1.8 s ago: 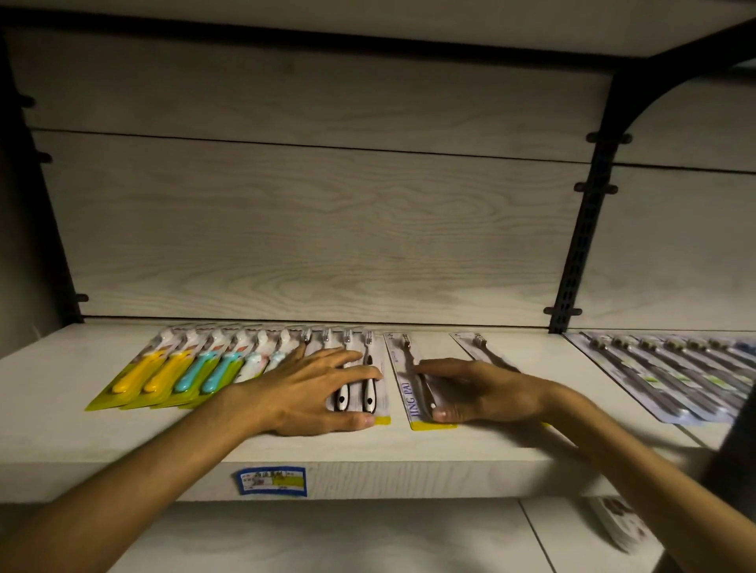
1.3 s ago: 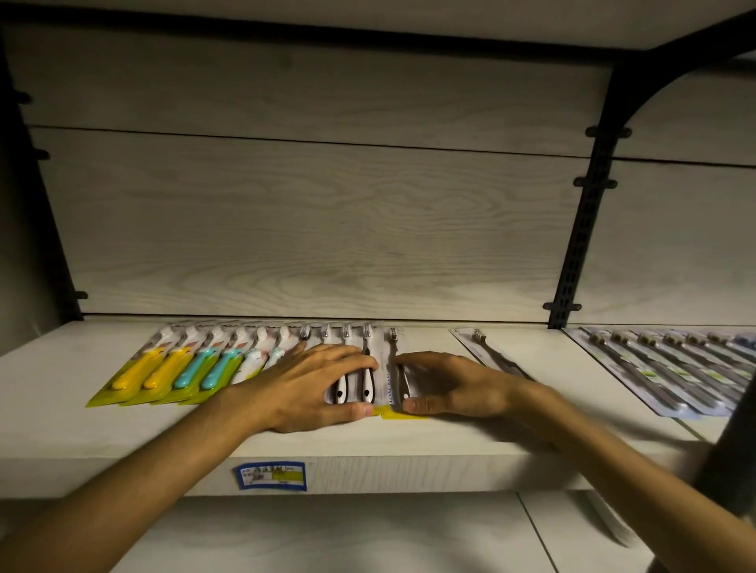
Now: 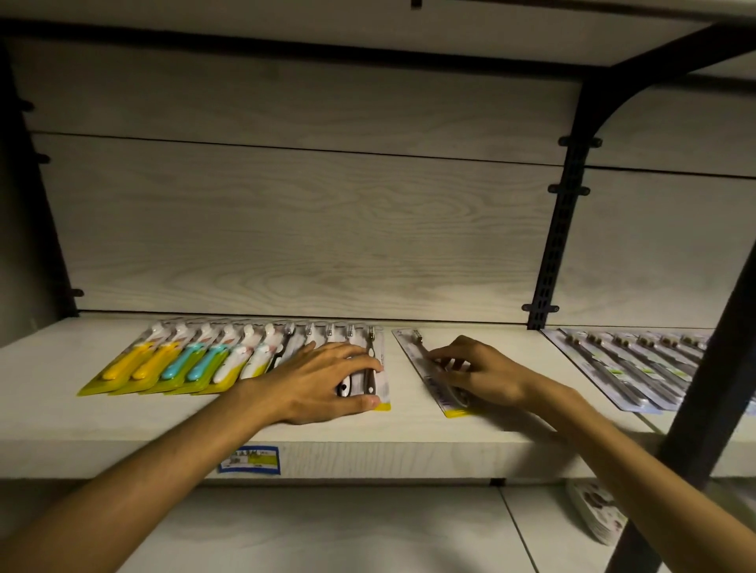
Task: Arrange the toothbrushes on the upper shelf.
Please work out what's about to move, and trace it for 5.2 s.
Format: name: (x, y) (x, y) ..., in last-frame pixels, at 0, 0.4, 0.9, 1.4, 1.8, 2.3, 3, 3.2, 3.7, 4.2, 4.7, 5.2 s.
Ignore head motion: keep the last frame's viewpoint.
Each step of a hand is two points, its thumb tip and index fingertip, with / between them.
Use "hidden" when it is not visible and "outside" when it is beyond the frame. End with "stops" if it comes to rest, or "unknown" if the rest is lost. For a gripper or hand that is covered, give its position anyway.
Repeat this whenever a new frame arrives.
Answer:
brown toothbrush on yellow-edged card: (435, 371) (410, 372) (393, 368) stops
left hand: (376, 398)/(381, 362) (374, 392)/(380, 360) (374, 396)/(379, 361) (370, 405)/(377, 353) (356, 394)/(359, 338) (336, 402)/(341, 346) (374, 404)/(372, 354) (439, 431)/(430, 371) (753, 513)/(710, 419) outside outside outside/(721, 344)
right hand: (437, 370)/(426, 357) (421, 374)/(403, 358) (386, 377)/(387, 349) (377, 404)/(377, 347) (373, 394)/(374, 341) (372, 398)/(369, 351) (425, 407)/(432, 368) (472, 442)/(473, 389) outside/(729, 446) outside outside outside

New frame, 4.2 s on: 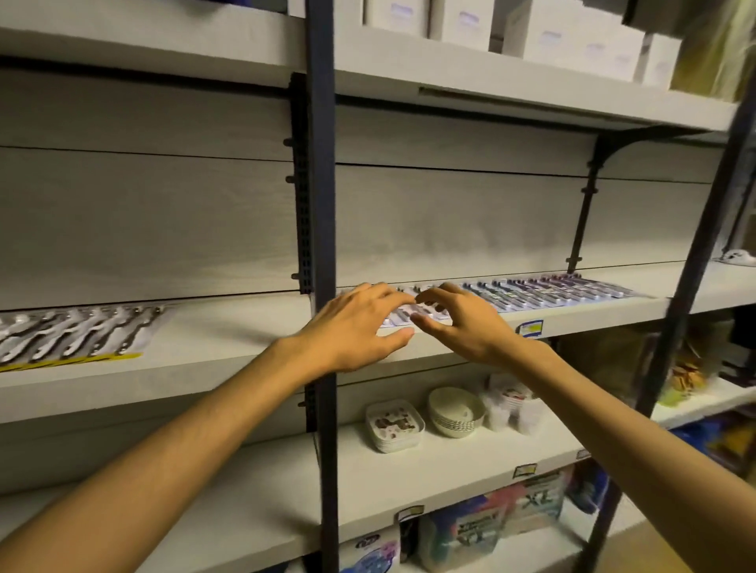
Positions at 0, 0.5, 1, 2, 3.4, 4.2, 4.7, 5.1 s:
brown toothbrush on lilac card: (327, 312) (327, 312) (327, 312) (341, 313) stops
left hand: (413, 326)/(415, 288) (445, 305)/(437, 284) (414, 299)/(399, 283) (378, 299)/(363, 296) (363, 300)/(361, 297) (380, 311)/(374, 299) stops
right hand: (411, 313)/(416, 298) (451, 300)/(448, 290) (437, 291)/(427, 284) (407, 299)/(396, 287) (380, 314)/(368, 306) (399, 316)/(384, 301) stops

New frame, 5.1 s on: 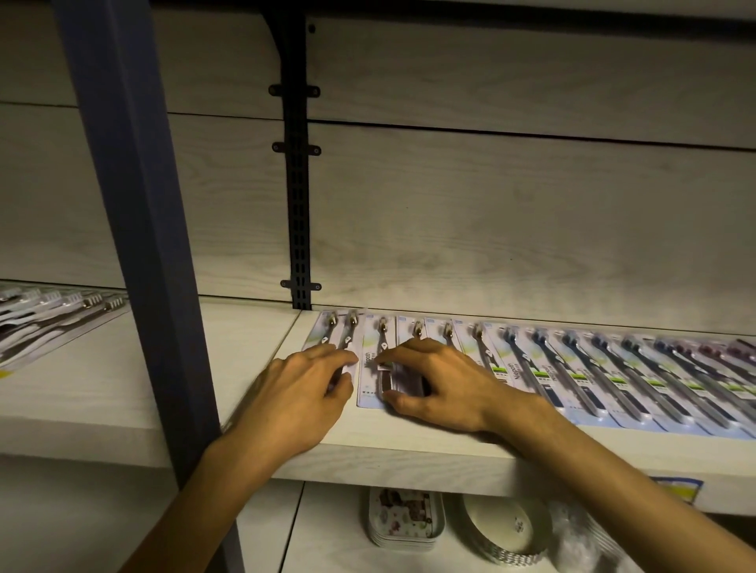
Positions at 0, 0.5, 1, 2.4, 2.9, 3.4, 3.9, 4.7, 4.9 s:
brown toothbrush on lilac card: (315, 353) (327, 354) (330, 353) (330, 353) (330, 353) (337, 353) (352, 354) (360, 356) (360, 356)
brown toothbrush on lilac card: (340, 354) (351, 355) (354, 356) (354, 356) (354, 356) (362, 355) (376, 356) (383, 357) (383, 357)
brown toothbrush on lilac card: (383, 363) (378, 361) (377, 361) (388, 359) (388, 359) (394, 359) (406, 361) stops
brown toothbrush on lilac card: (419, 364) (419, 364) (420, 366) (409, 364) (415, 362) (421, 362) (433, 364) stops
left hand: (349, 367)/(359, 350) (371, 376)/(374, 347) (396, 384)/(397, 357) (419, 392)/(418, 350) (417, 396)/(432, 375) (421, 394)/(434, 373) (430, 404)/(439, 363) (450, 407)/(454, 359) (471, 406)/(477, 365)
right hand: (382, 389)/(375, 354) (376, 387)/(375, 354) (416, 396)/(410, 358) (466, 393)/(453, 355) (470, 397)/(451, 359) (469, 397)/(450, 357) (466, 397)/(449, 356) (491, 391)/(475, 351) (507, 398)/(485, 359)

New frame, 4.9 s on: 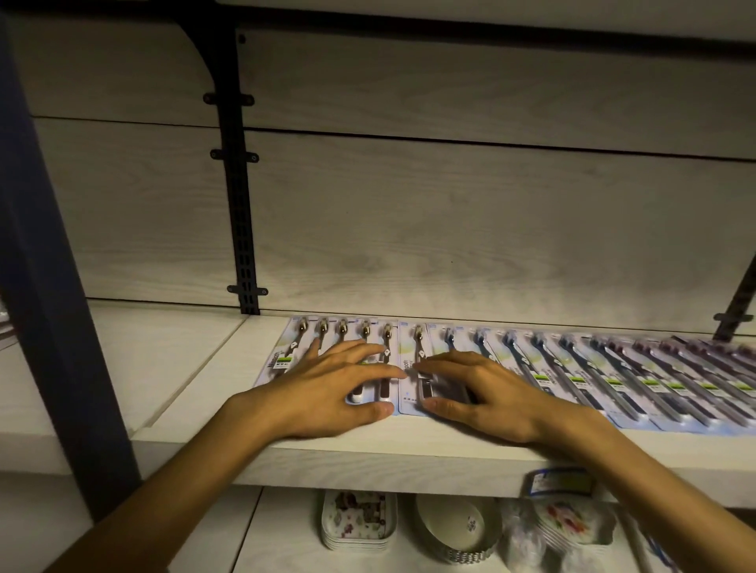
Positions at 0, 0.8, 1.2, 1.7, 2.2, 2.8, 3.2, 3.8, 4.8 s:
blue toothbrush on lilac card: (464, 371) (464, 371) (464, 371) (456, 371) (458, 372) (457, 370) (447, 371) (450, 371) (444, 371)
blue toothbrush on lilac card: (502, 373) (502, 373) (502, 373) (502, 373) (502, 373) (502, 373) (502, 373) (490, 375) (485, 375)
left hand: (389, 405)/(402, 365) (392, 403)/(402, 372) (396, 399)/(389, 344) (377, 410)/(379, 349) (414, 408)/(415, 343) (434, 395)/(437, 366) (438, 398)/(439, 356) (410, 395)/(394, 344) (460, 400)/(467, 374)
right hand: (423, 397)/(413, 359) (417, 395)/(403, 357) (415, 397)/(404, 356) (458, 400)/(446, 360) (464, 404)/(446, 363) (464, 396)/(448, 357) (451, 396)/(439, 359) (469, 387)/(457, 355) (483, 401)/(468, 363)

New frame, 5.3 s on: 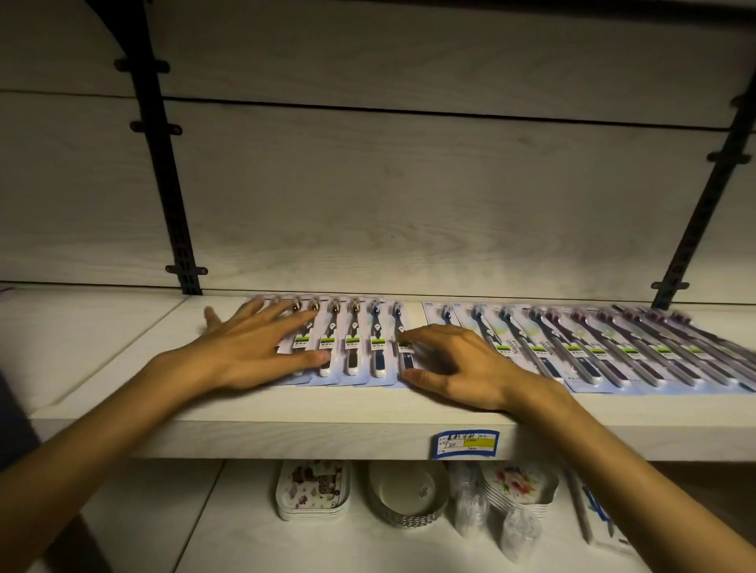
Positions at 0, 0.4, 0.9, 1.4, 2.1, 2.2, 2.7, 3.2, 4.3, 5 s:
brown toothbrush on lilac card: (230, 337) (236, 338) (248, 337) stops
brown toothbrush on lilac card: (255, 337) (261, 338) (272, 338) stops
blue toothbrush on lilac card: (404, 343) (411, 345) (423, 344) stops
blue toothbrush on lilac card: (463, 345) (463, 345) (463, 345) (461, 347) (448, 345) stops
blue toothbrush on lilac card: (501, 346) (501, 346) (501, 346) (501, 346) (501, 346) (501, 346) (495, 346) (488, 346) (470, 345) (466, 346)
left hand: (321, 356)/(313, 305) (325, 364)/(316, 319) (352, 352)/(347, 306) (434, 377)/(437, 348) (433, 370)/(439, 342) (433, 370)/(438, 341) (466, 379)/(468, 342) (458, 368)/(461, 346) (468, 379)/(473, 335) (480, 370)/(483, 343)
right hand: (401, 369)/(397, 329) (404, 371)/(396, 335) (436, 343)/(428, 314) (461, 374)/(444, 333) (449, 377)/(442, 337) (448, 376)/(441, 337) (492, 359)/(482, 332) (492, 375)/(475, 328) (502, 360)/(489, 320) (531, 371)/(514, 336)

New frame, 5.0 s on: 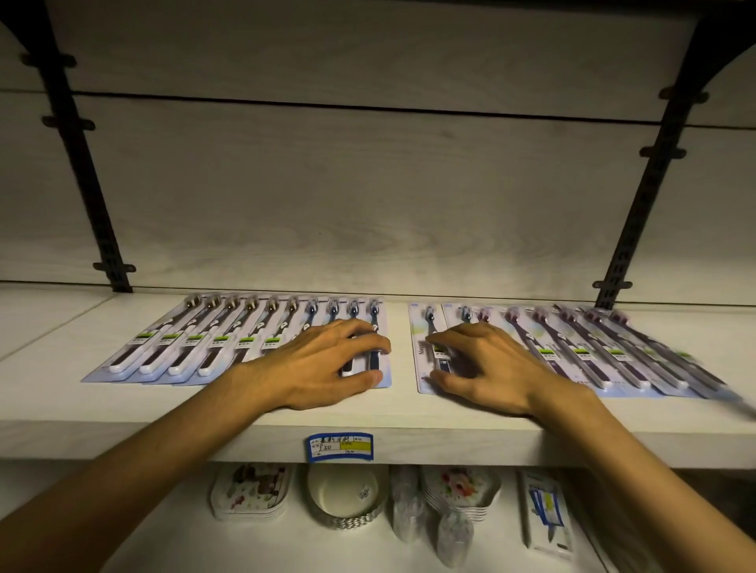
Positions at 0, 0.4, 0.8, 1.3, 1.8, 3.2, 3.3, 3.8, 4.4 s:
blue toothbrush on lilac card: (438, 350) (412, 348) (406, 345) (399, 347) stops
blue toothbrush on lilac card: (484, 351) (484, 351) (484, 351) (484, 351) (465, 348) (426, 348) stops
purple toothbrush on lilac card: (512, 351) (512, 351) (512, 351) (512, 351) (512, 351) (512, 351) (512, 351) (483, 347) (464, 347)
left hand: (380, 371)/(392, 343) (379, 367)/(391, 339) (379, 370)/(392, 338) (381, 373)/(399, 334) (402, 376)/(412, 335) (404, 375)/(418, 332) (405, 375)/(418, 332) (439, 379)/(441, 343) (434, 375)/(441, 338)
right hand: (431, 373)/(429, 336) (414, 366)/(411, 332) (411, 372)/(405, 328) (396, 372)/(399, 331) (449, 361)/(445, 332) (424, 375)/(417, 326) (425, 377)/(417, 327) (466, 362)/(460, 327) (454, 369)/(447, 328)

